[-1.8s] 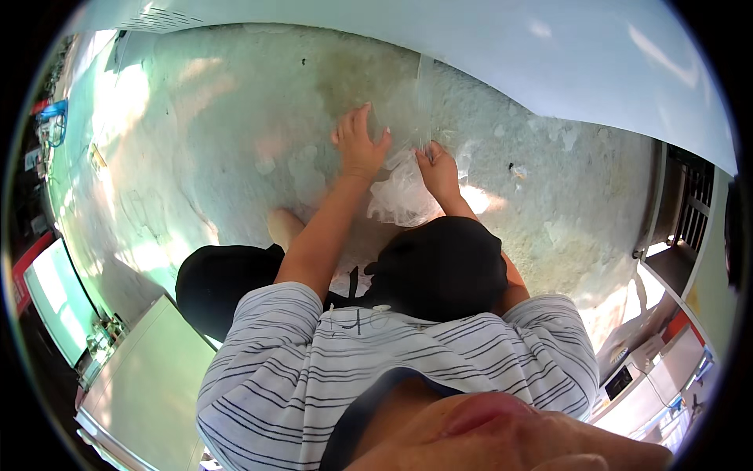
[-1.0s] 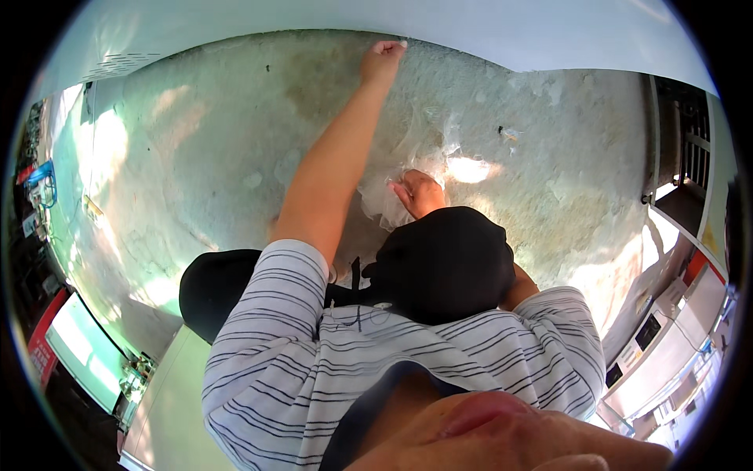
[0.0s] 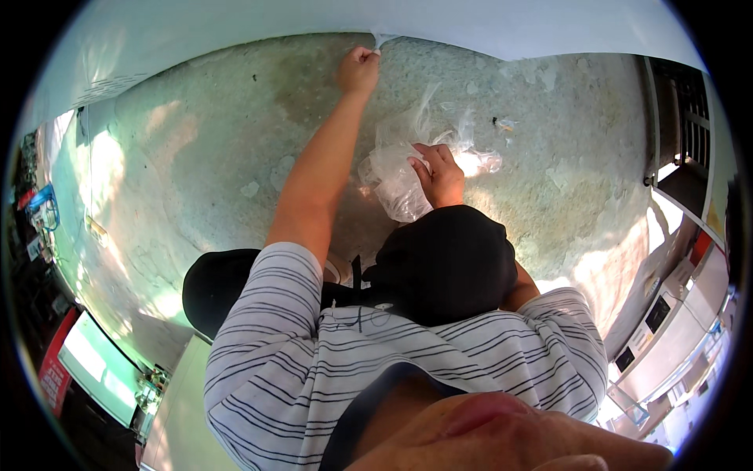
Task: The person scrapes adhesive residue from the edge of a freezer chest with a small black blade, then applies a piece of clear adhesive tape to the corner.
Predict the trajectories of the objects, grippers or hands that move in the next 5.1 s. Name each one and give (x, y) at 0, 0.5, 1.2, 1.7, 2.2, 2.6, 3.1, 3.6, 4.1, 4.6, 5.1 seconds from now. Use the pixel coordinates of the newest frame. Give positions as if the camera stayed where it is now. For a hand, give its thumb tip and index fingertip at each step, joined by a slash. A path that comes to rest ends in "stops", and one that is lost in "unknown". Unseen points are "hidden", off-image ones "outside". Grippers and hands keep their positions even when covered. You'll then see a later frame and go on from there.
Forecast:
crumpled clear plastic film: (400, 174) (385, 180) (378, 182) (378, 177) stops
thin strip of clear tape: (379, 41) (389, 37) (355, 42) (281, 82) (304, 82) (332, 52) (341, 53) (286, 53) (252, 116) (308, 72) (311, 65)
left hand: (380, 51)/(372, 59) (398, 37)/(384, 44) (349, 54)/(346, 58) (265, 104)/(264, 104) (287, 83)/(298, 74) (326, 28)/(320, 33) (326, 37)/(319, 36) (272, 75)/(274, 68) (206, 124)/(214, 126) (267, 38)/(274, 40) (266, 38)/(271, 38)
right hand: (409, 163)/(417, 145) (389, 188)/(387, 171) (385, 192)/(381, 178) (385, 190)/(382, 177) stops

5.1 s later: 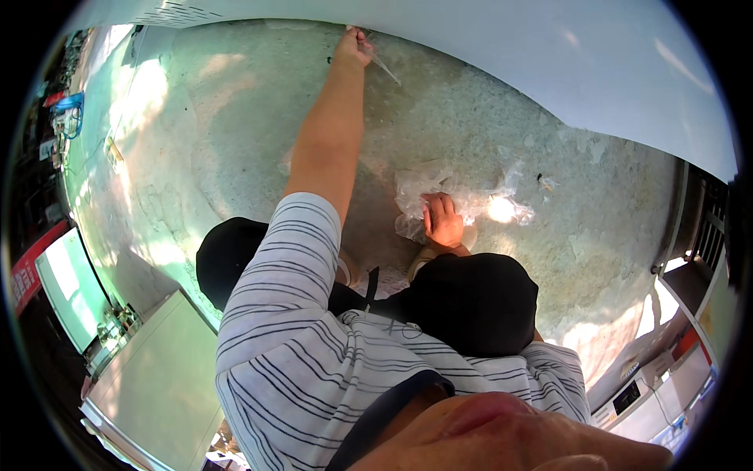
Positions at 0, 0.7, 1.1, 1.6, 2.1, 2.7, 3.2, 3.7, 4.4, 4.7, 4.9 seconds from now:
thin strip of clear tape: (384, 67) (384, 70) (381, 74) (387, 79) (383, 83) (370, 80) (364, 81) (358, 81) (370, 87) (384, 82) (396, 82)
left hand: (349, 26)/(354, 27) (350, 25)/(359, 28) (347, 25)/(354, 26) (364, 30)/(371, 30) (361, 30)/(365, 32) (352, 27)/(356, 28) (348, 26)/(347, 29) (346, 26)/(349, 28) (358, 33)/(365, 35) (361, 27)/(368, 29) (367, 28)/(372, 29)

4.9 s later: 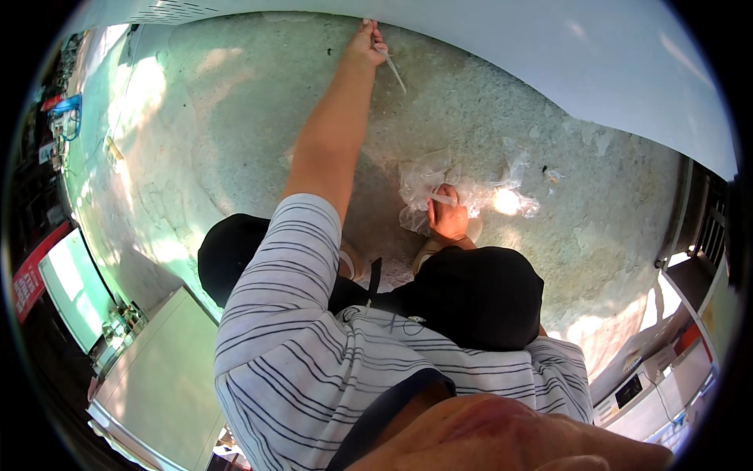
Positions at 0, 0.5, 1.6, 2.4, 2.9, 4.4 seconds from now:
thin strip of clear tape: (395, 72) (359, 96) hidden hidden hidden hidden
left hand: (364, 18)/(370, 19) (348, 34)/(351, 38) (349, 29)/(345, 34) (355, 20)/(350, 23) (302, 46)/(302, 49) (384, 42)/(385, 47)

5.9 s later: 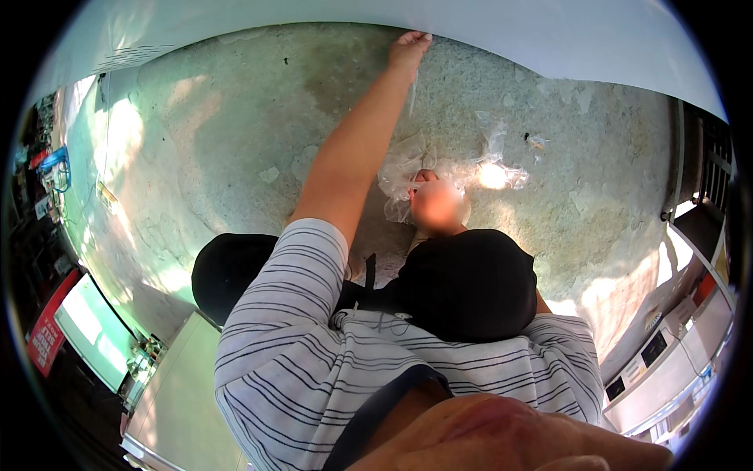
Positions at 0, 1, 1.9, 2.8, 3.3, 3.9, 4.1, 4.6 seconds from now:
crumpled clear plastic film: (406, 177) (421, 177) (534, 146) (521, 145) (545, 150) (546, 180) stops
thin strip of clear tape: (414, 89) (398, 67) (410, 71) (472, 114) hidden hidden hidden hidden
left hand: (432, 34)/(427, 35) (409, 65)/(414, 63) (425, 73)/(419, 65) (488, 144)/(475, 113) (458, 105)/(456, 93) (418, 106)/(414, 103) (345, 163)/(319, 150) (284, 204)/(281, 158)
right hand: (409, 191)/(414, 181) (417, 188)/(422, 177) (501, 147)/(520, 129) (486, 153)/(505, 118) (530, 157)/(543, 148) (550, 132)/(558, 128) (464, 58)/(465, 47) (437, 48)/(433, 47)

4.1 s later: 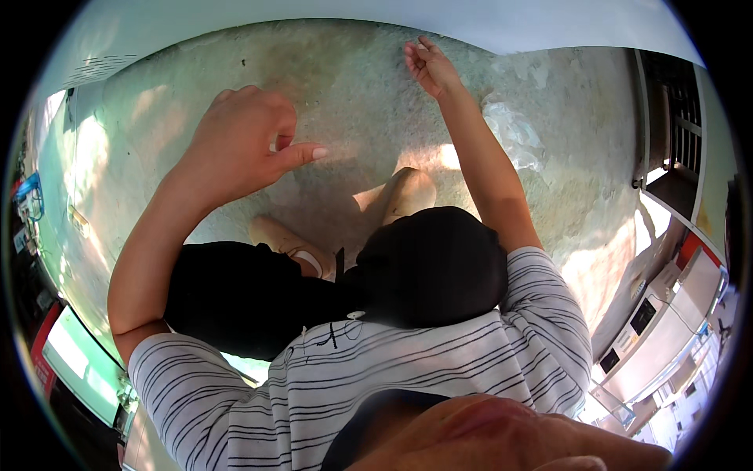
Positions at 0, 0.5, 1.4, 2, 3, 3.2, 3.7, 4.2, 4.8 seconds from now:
left hand: (302, 147)/(275, 137) (243, 192)/(239, 147) (253, 185)/(248, 142) (255, 184)/(252, 141) unknown
right hand: (417, 45)/(419, 36) (391, 39)/(387, 38) (420, 31)/(420, 30) (424, 32)/(421, 36) (418, 31)/(419, 34) (426, 31)/(424, 35) (433, 34)/(429, 30) (425, 32)/(419, 34) (466, 55)/(462, 53)

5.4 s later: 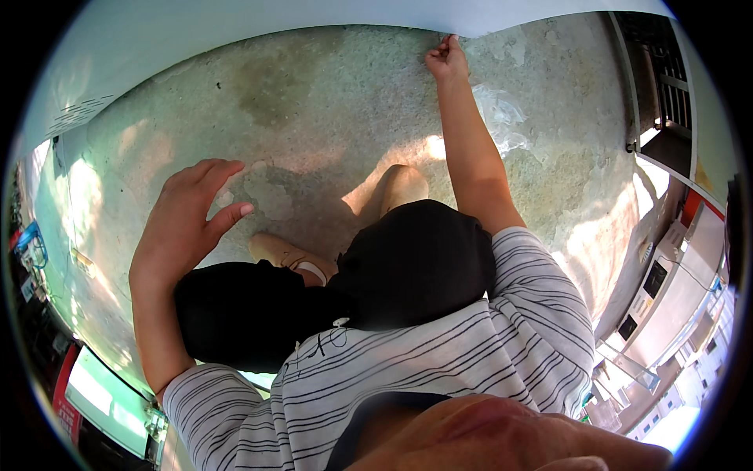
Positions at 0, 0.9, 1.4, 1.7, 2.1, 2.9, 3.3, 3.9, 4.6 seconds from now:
right hand: (455, 36)/(449, 37) (458, 41)/(455, 39) (460, 36)/(458, 38) (436, 39)/(433, 47) (462, 38)/(458, 35) (457, 34)/(455, 36) (438, 44)/(434, 44) (463, 38)/(458, 38) (455, 52)/(454, 49)

